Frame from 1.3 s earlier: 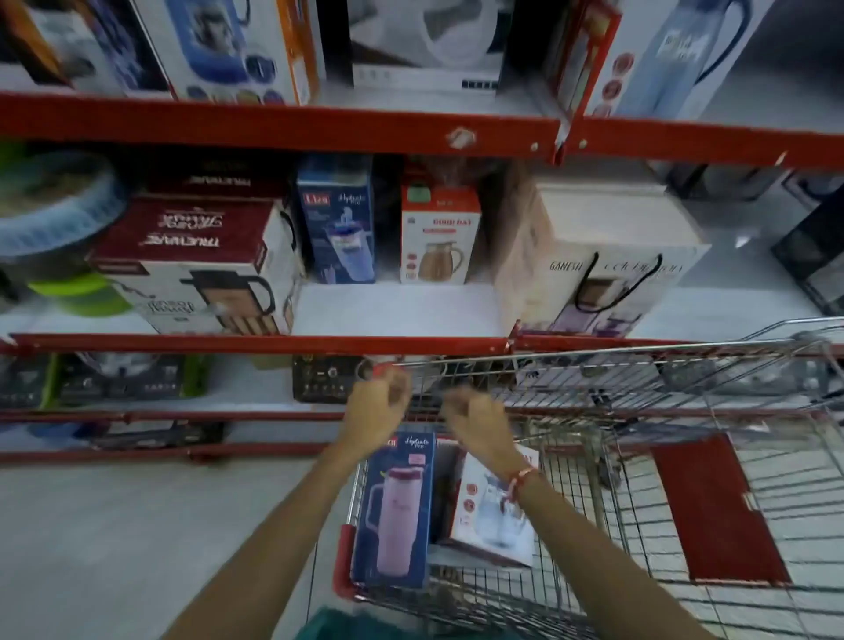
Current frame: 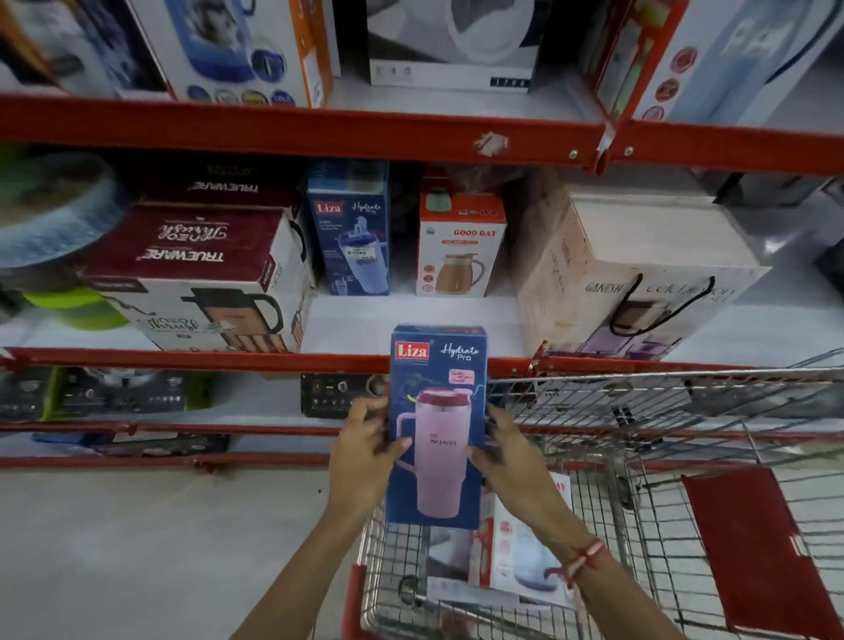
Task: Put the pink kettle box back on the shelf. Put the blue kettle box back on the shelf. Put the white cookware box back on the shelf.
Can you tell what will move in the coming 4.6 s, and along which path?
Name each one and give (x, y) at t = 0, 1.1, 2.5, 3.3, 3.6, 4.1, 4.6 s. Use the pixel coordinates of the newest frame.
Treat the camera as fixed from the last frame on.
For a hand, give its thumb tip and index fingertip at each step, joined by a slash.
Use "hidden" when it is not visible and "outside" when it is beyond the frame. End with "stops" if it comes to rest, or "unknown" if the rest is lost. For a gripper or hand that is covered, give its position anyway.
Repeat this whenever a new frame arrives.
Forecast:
blue Liza box with pink mug picture: (437, 426) (349, 275) stops
orange and white Good Day kettle box: (527, 554) (527, 554) (474, 298) (471, 281) stops
white Rishabh casserole box: (452, 567) (452, 567) (452, 567) (452, 567) (482, 533) (482, 509) (488, 442)
left hand: (412, 438)/(393, 404) (349, 367)/(338, 345) (435, 367)/(419, 349) (429, 371)/(416, 348) (445, 496)/(431, 478) (432, 519)/(423, 497) (406, 472)/(399, 428)
right hand: (464, 446)/(472, 399) (416, 364)/(424, 348) (516, 353)/(529, 338) (501, 390)/(501, 389) (514, 534)/(534, 511) (533, 522)/(542, 497) (570, 478)/(585, 431)

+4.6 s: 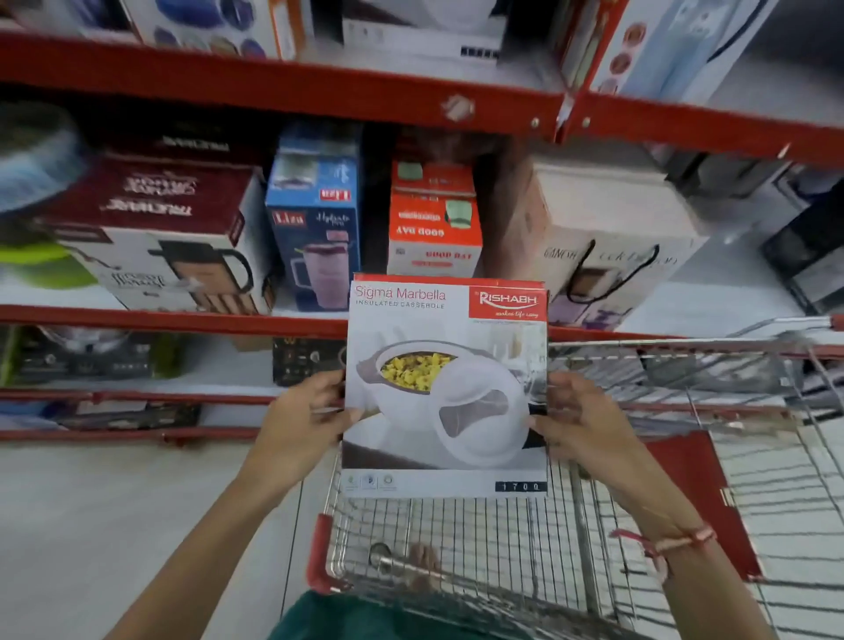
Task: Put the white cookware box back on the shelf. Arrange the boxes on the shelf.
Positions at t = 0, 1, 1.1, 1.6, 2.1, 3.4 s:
blue Liza box with pink mug picture: (316, 238) (316, 238) (316, 238) (316, 238) (321, 211) (319, 225)
white Rishabh casserole box: (446, 387) outside outside outside stops
left hand: (367, 410)/(362, 372) outside outside (279, 147)/(271, 127) (284, 180)/(281, 174) (366, 10)/outside
right hand: (518, 415)/(535, 376) outside (505, 7)/outside (358, 181)/(369, 140) (322, 236)/(357, 166) (490, 49)/outside

